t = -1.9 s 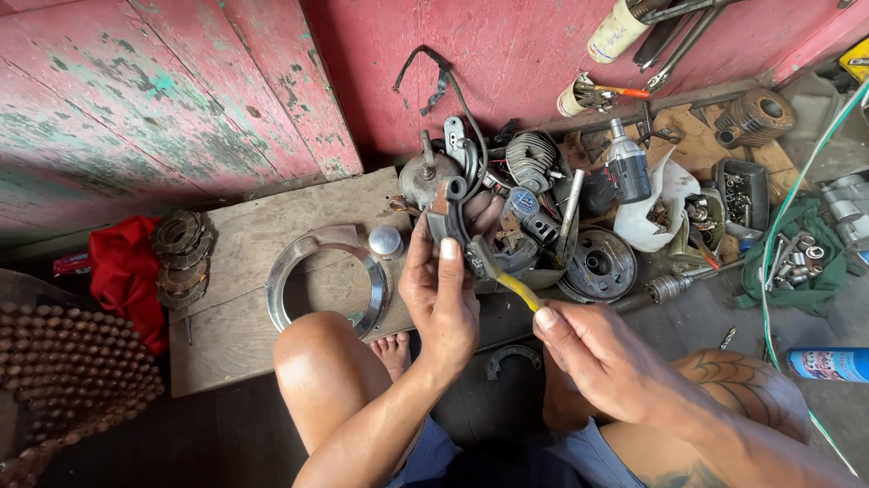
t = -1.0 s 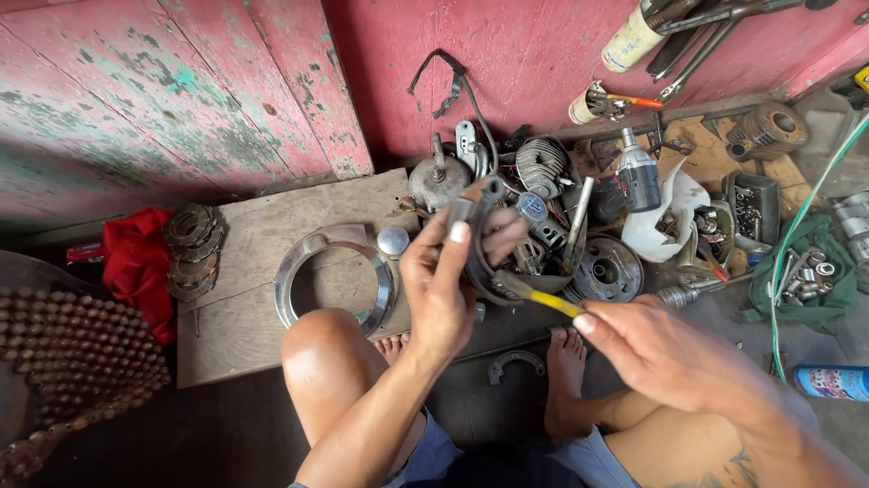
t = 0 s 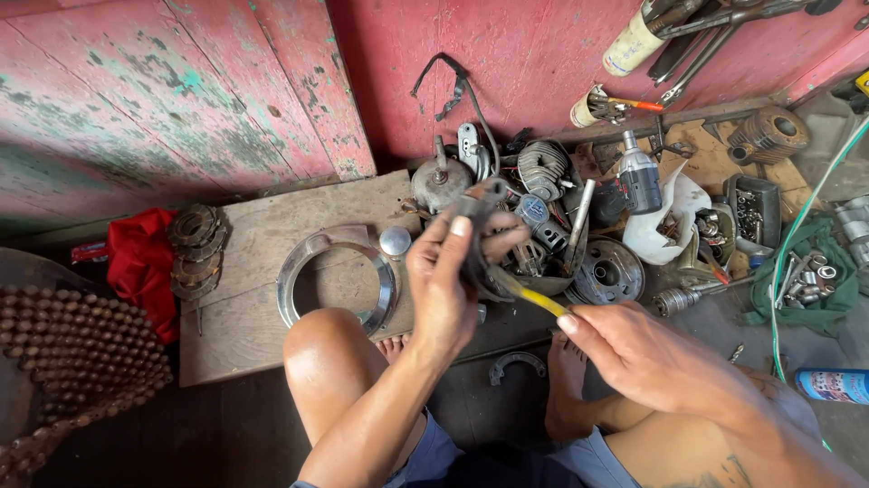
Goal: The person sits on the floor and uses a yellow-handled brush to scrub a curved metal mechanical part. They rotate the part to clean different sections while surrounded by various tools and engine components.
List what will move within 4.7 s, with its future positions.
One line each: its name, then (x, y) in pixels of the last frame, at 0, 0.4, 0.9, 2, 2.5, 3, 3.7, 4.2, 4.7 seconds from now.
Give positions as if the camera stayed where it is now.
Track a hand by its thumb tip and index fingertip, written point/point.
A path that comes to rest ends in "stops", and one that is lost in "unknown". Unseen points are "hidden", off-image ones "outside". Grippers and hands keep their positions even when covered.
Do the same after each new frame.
yellow-handled wire brush: (543, 301) (532, 290) (549, 301) (576, 267) (573, 300) (552, 315) (583, 246) (567, 296) (560, 316)
curved metal brake shoe: (472, 244) (494, 252) (476, 246) (503, 254) (517, 261) (493, 252) (519, 266) (488, 257) (491, 268)
left hand: (464, 223)/(484, 193) (473, 222)/(499, 208) (456, 216)/(492, 222) (461, 225)/(515, 205) (443, 228)/(519, 213) (406, 218)/(504, 204) (497, 241)/(540, 236) (459, 237)/(515, 245) (479, 239)/(508, 270)
right hand: (563, 321)/(596, 354) (551, 320)/(582, 355) (574, 342)/(556, 297) (607, 301)/(589, 256) (615, 327)/(585, 288) (601, 342)/(569, 305) (573, 287)/(578, 276) (598, 327)/(580, 287) (585, 341)/(565, 315)

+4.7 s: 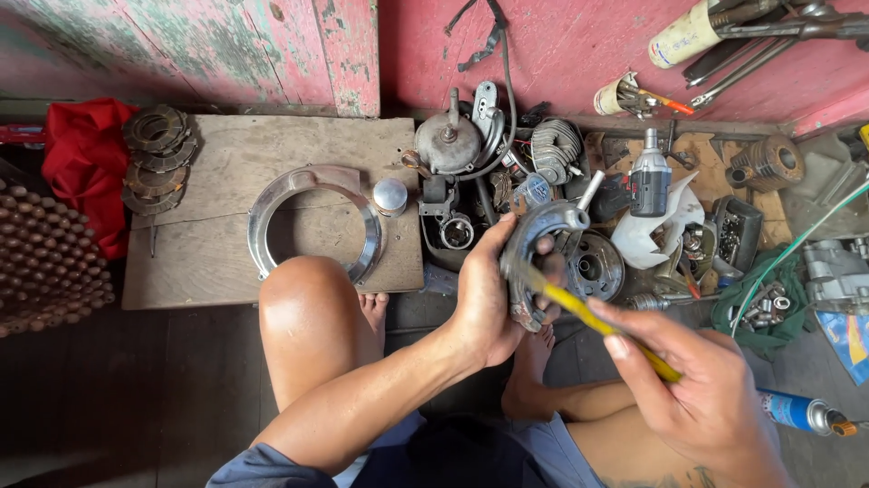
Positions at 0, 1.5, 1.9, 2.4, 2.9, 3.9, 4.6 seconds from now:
yellow-handled wire brush: (589, 316) (608, 293) (620, 291) (634, 274) (600, 305) (617, 317) (596, 311)
curved metal brake shoe: (521, 249) (532, 265) (535, 258) (533, 258) (537, 261) stops
left hand: (513, 215)/(542, 255) (539, 227)/(556, 272) (532, 227)/(553, 277) (530, 225)/(549, 261) (540, 231)/(555, 275) (549, 243)/(564, 272) (544, 237)/(562, 288)
right hand: (613, 348)/(595, 315) (619, 343)/(612, 315) (633, 333)/(630, 309) (638, 323)/(639, 300) (629, 339)/(626, 321) (630, 357)/(628, 332) (636, 340)/(637, 320)

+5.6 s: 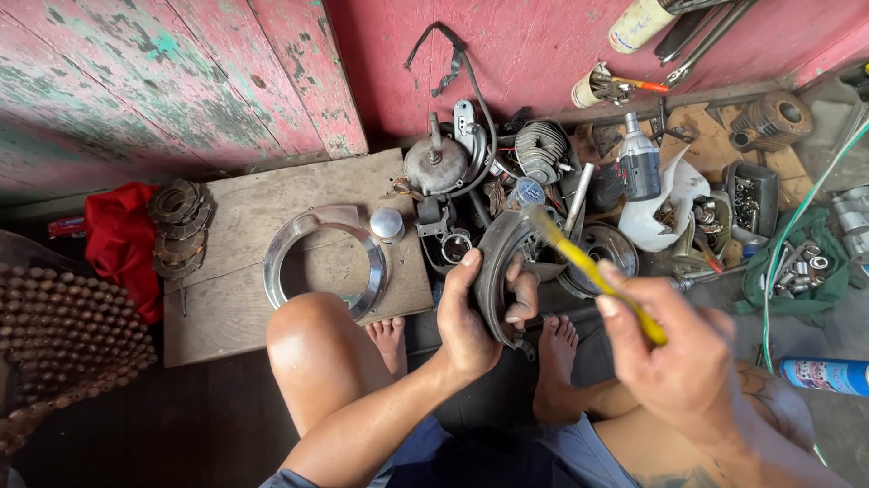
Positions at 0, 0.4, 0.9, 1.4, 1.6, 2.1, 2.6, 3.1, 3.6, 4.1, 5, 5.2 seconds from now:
yellow-handled wire brush: (595, 274) (588, 264) (571, 280) (553, 311) (550, 324) (559, 330) (546, 352) (653, 252) (646, 238) (666, 194) (634, 268) (620, 284)
curved metal brake shoe: (496, 264) (494, 266) (492, 270) (503, 267) (510, 273) (519, 278) (519, 283) (507, 272) (546, 279) (576, 247) (511, 316) (508, 321)
left hand: (472, 254)/(513, 286) (472, 259)/(513, 289) (469, 259)/(511, 290) (488, 253)/(519, 287) (501, 250)/(538, 285) (510, 256)/(543, 295) (513, 257)/(545, 282) (504, 254)/(524, 283) (531, 243)/(564, 299) (555, 276)/(557, 232) (517, 250)/(534, 300) (521, 253)/(533, 307)
right hand: (604, 309)/(610, 288) (596, 306)/(606, 292) (586, 316)/(596, 297) (591, 328)/(589, 314) (589, 339)/(587, 322) (586, 365)/(576, 344) (594, 355)/(587, 349) (657, 285)/(669, 251) (628, 276)/(637, 260) (655, 220)/(673, 265) (649, 281)/(660, 303) (644, 296)/(655, 308)

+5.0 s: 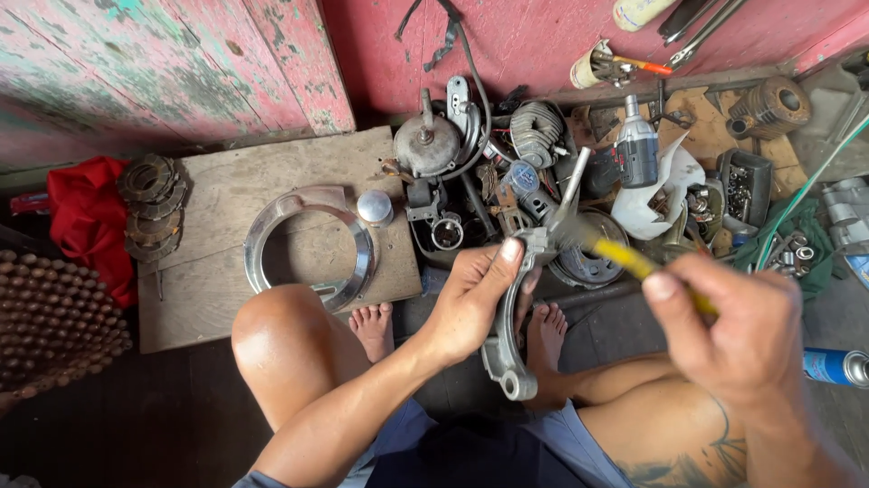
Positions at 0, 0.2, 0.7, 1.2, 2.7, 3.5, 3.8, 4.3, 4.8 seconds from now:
yellow-handled wire brush: (638, 266) (621, 282) (599, 291) (562, 306) (599, 300) (615, 291) (595, 311) (614, 298) (599, 311)
curved metal brake shoe: (506, 314) (503, 320) (499, 321) (496, 302) (495, 293) (495, 298) stops
left hand: (516, 244)/(530, 297) (520, 248)/(530, 304) (515, 247)/(532, 298) (499, 236)/(536, 273) (521, 251)/(544, 250) (526, 260)/(551, 260) (530, 262)/(557, 265) stops
right hand: (654, 281)/(662, 304) (647, 296)/(657, 307) (620, 304)/(635, 300) (604, 315)/(570, 288) (616, 312)/(615, 282) (612, 319)/(614, 288) stops

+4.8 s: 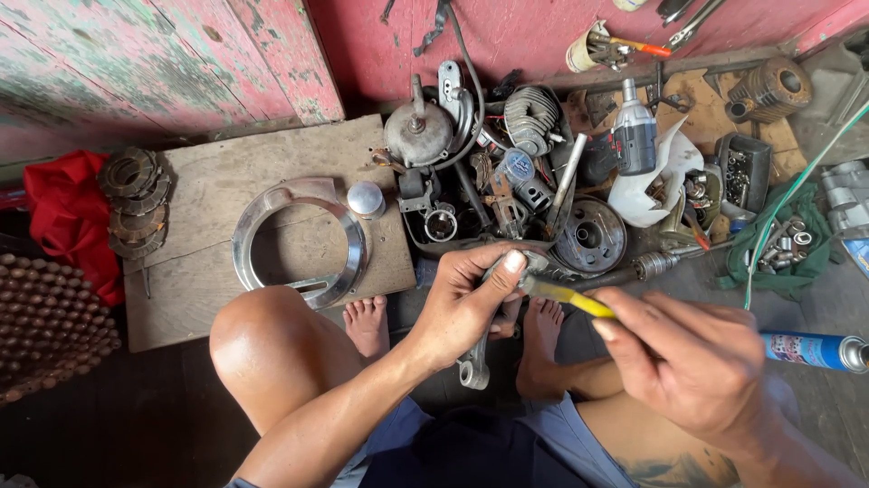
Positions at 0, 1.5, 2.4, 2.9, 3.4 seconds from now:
yellow-handled wire brush: (595, 308) (629, 291) (587, 281) stops
curved metal brake shoe: (486, 301) (491, 288) (479, 276) (492, 284) (490, 281)
left hand: (521, 257)/(547, 261) (512, 254)/(531, 245) (494, 249)/(493, 222) (512, 257)/(516, 239) (507, 249)/(516, 234)
right hand: (612, 318)/(614, 288) (639, 304)/(642, 276) (593, 296)/(596, 269) stops

